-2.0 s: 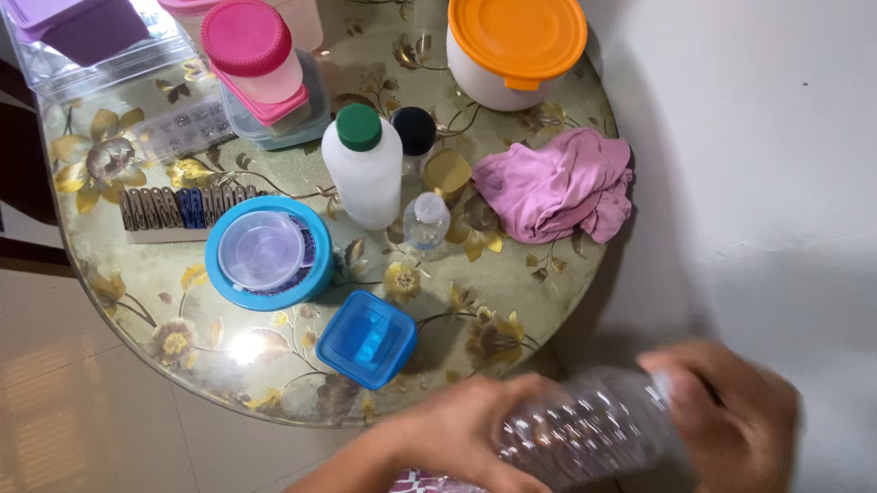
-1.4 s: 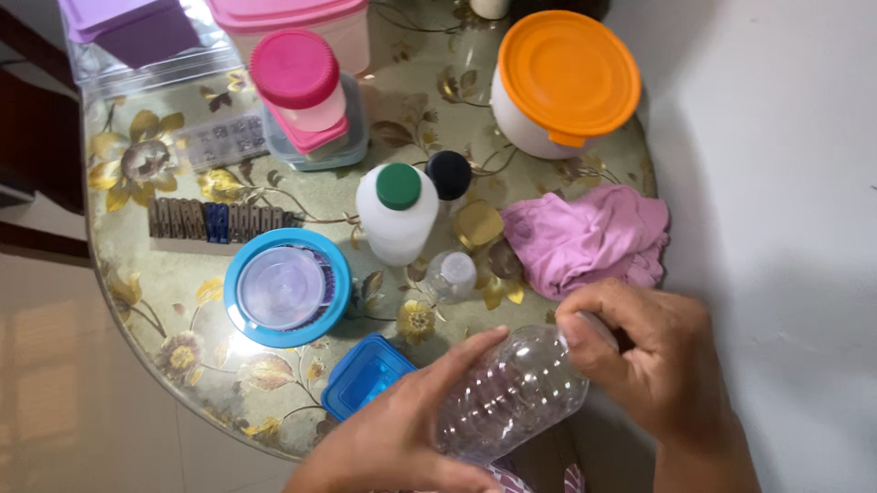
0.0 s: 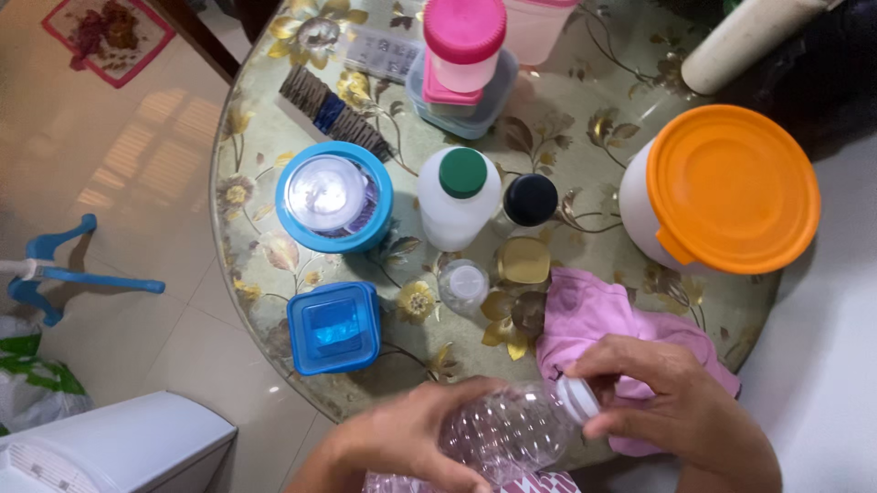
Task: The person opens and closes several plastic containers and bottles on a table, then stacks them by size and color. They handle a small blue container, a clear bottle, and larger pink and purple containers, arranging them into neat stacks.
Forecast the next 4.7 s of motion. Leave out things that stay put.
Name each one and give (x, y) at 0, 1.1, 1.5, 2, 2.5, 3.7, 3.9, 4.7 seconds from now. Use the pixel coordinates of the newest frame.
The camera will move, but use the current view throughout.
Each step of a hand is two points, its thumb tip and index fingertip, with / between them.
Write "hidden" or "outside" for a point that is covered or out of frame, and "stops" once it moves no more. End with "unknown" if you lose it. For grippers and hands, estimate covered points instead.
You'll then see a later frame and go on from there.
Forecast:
clear ribbed plastic bottle: (510, 429) (503, 384) (470, 346) (555, 372) (480, 298) (398, 311) stops
small clear bottle with blue label: (463, 286) (463, 286) (463, 286) (463, 286) (463, 286) (490, 411) (466, 411) (406, 315)
left hand: outside/(510, 390) (482, 443)/(510, 350) (484, 447)/(518, 358) (501, 399)/(520, 319) (484, 351)/(432, 258) (477, 477)/(504, 380) (453, 477)/(501, 392) (416, 379)/(416, 279)
right hand: (594, 439)/(579, 378) (614, 411)/(607, 358) (589, 334)/(555, 317) (645, 374)/(644, 334) (542, 336)/(551, 294) (532, 367)/(529, 344) (508, 393)/(497, 354) (439, 292)/(424, 239)

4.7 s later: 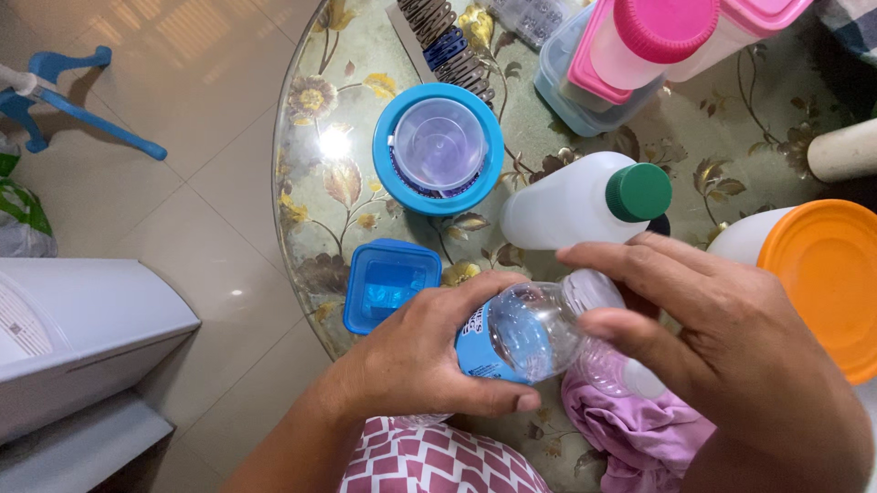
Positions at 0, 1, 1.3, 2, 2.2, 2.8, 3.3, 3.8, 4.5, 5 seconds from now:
small clear bottle with blue label: (528, 331) (531, 346) (544, 360) (518, 362) (531, 379) (573, 420) (596, 332) (560, 305) (544, 316) (544, 316)
Nescafe glass jar: (589, 289) (589, 289) (589, 289) (589, 289) (589, 289) (589, 289) (589, 289) (589, 289) (627, 303) outside
gold jar lid: (608, 291) (608, 291) (608, 291) (608, 291) (608, 291) (608, 291) (608, 291) (608, 291) (653, 304) outside
left hand: (529, 409)/(531, 287) (521, 425)/(546, 313) (533, 439)/(560, 325) (539, 419)/(517, 305) (529, 459)/(537, 329) (563, 487)/(591, 346) (576, 361)/(584, 273) (550, 322)/(537, 262) (555, 350)/(531, 255) outside/(636, 462)
right hand: (584, 325)/(578, 256) (620, 308)/(608, 266) (654, 366)/(659, 260) (597, 383)/(620, 302) (610, 368)/(639, 314) (667, 454)/(702, 402) (766, 400)/(792, 371) (635, 342)/(651, 292) (636, 325)/(661, 274) outside/(750, 421)

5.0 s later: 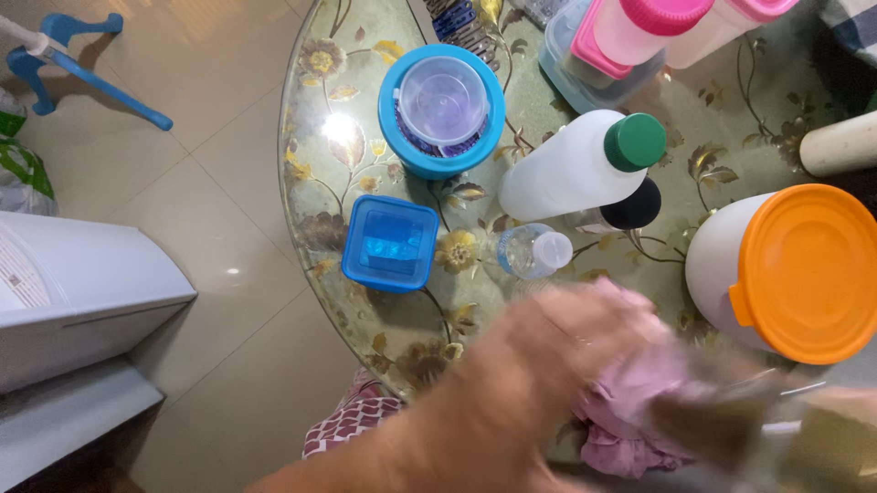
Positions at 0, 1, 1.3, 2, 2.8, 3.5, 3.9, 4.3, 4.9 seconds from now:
Nescafe glass jar: (726, 425) (481, 284) (517, 389) (510, 414) (522, 400) (491, 317) (489, 311) (481, 309) (481, 309)
gold jar lid: (829, 445) (733, 311) (619, 336) (544, 398) (552, 387) (508, 320) (503, 313) (491, 311) (491, 311)
clear jar with almond label: (600, 216) (600, 216) (600, 216) (600, 216) (600, 216) (600, 216) (606, 214) (780, 296) (523, 448)
black jar lid: (632, 204) (632, 204) (632, 204) (632, 204) (632, 204) (632, 204) (643, 199) (631, 249) (586, 439)
left hand: (599, 481)/(609, 349) (501, 367)/(497, 231) (487, 475)/(547, 359) (533, 489)/(542, 363) (529, 478)/(534, 364) (504, 351)/(497, 280) (498, 341)/(494, 277) (507, 406)/(481, 269) outside/(548, 429)
right hand: (677, 416)/(721, 342) (846, 297)/(745, 267) (723, 347)/(618, 297) (533, 396)/(518, 347) (523, 401)/(518, 355) (632, 225)/(677, 170) (612, 215)/(659, 166) (746, 328)/(813, 267) (566, 422)/(563, 365)

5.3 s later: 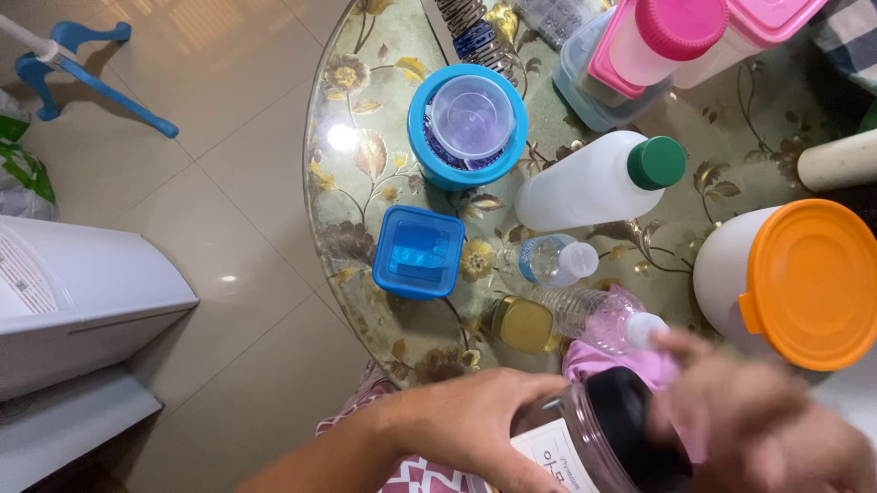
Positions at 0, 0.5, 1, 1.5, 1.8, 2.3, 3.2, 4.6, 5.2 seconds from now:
clear jar with almond label: (565, 445) (564, 445) (534, 416) (510, 437) (523, 441) (526, 449) (542, 404) (577, 448) (543, 371)
black jar lid: (634, 429) (800, 406) (769, 327) (604, 404) (623, 410) (626, 434) (597, 380) (664, 430) (593, 352)
left hand: outside/(577, 424) outside/(572, 427) (482, 478)/(553, 405) (492, 443)/(555, 429) (500, 426)/(562, 451) (520, 443)/(570, 458) (556, 474)/(545, 349) (571, 483)/(601, 449) (576, 421)/(536, 299)
right hand: (675, 471)/(665, 396) (849, 419)/(813, 331) outside/(768, 274) (612, 465)/(548, 366) (629, 475)/(590, 402) (618, 484)/(584, 418) (624, 387)/(587, 330) (696, 472)/(690, 427) (596, 346)/(579, 312)

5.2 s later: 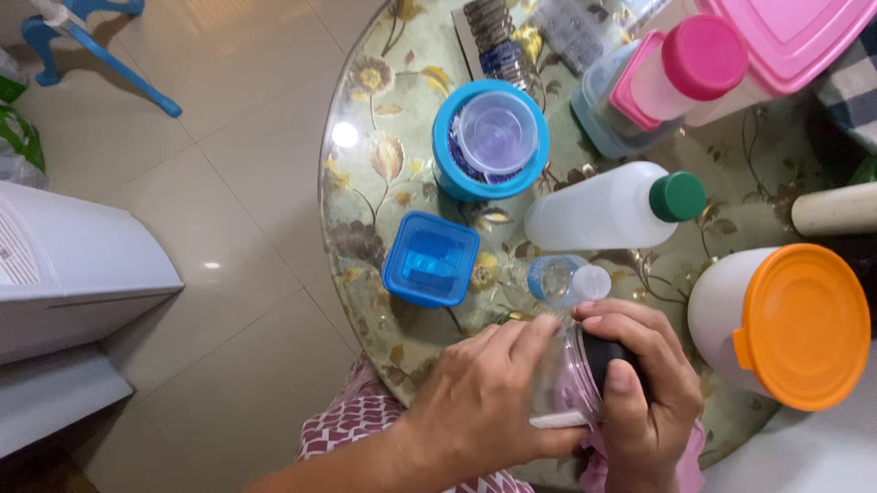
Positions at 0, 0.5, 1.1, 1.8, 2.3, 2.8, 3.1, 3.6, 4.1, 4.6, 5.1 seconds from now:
clear jar with almond label: (562, 381) (573, 455) (558, 384) (788, 292) (607, 265) (605, 263) hidden hidden hidden hidden hidden
black jar lid: (610, 367) (649, 446) (611, 374) (872, 327) (632, 271) stops
left hand: (583, 433)/(553, 310) outside/(585, 424) (585, 440)/(563, 325) (560, 380)/(547, 284) (491, 313)/(469, 245) (424, 270)/(398, 219) (416, 281)/(394, 244) (367, 280)/(411, 204) (359, 258)/(422, 215) (372, 250)/(431, 210) (386, 251)/(433, 200)
right hand: (615, 361)/(596, 327) (645, 483)/(630, 427) (599, 351)/(597, 322) (778, 325)/(859, 293) (614, 296)/(643, 245) (696, 313)/(733, 281) (450, 312)/(457, 219) (421, 327)/(468, 229) (410, 318)/(441, 245) (430, 305)/(452, 242) (423, 300)/(455, 235)

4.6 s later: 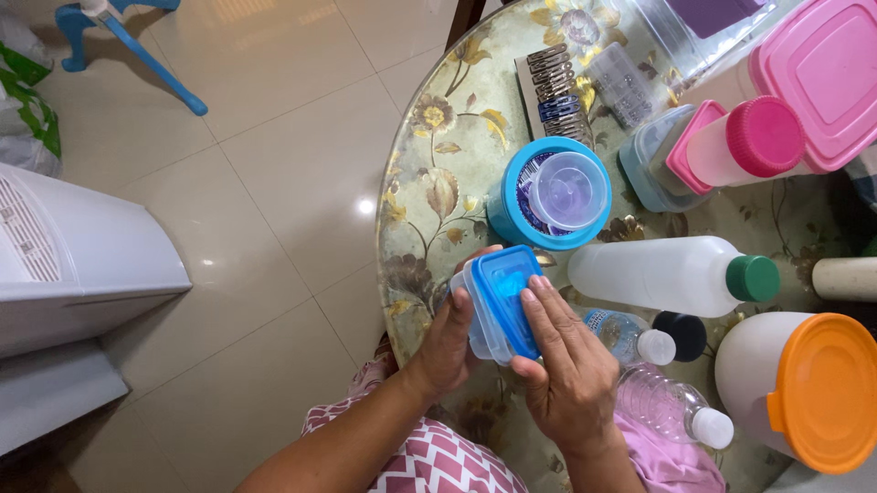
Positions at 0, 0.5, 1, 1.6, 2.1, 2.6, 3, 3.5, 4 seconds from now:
small square container with blue lid: (502, 304) (508, 297) (507, 297) (499, 299) (517, 329) (493, 294) (489, 288) (490, 288) (500, 313)
left hand: (453, 291)/(495, 250) (469, 295)/(499, 242) (459, 271)/(500, 242) (451, 268)/(492, 246) (474, 263)/(536, 275) (437, 275)/(505, 247) (438, 268)/(501, 245) (433, 255)/(501, 251) (469, 250)/(523, 261)
right hand: (514, 355)/(529, 290) (499, 346)/(533, 284) (492, 332)/(521, 271) (492, 323)/(509, 273) (494, 398)/(517, 299) (473, 327)/(520, 252) (475, 317)/(515, 251) (473, 321)/(514, 254) (488, 291)/(498, 248)

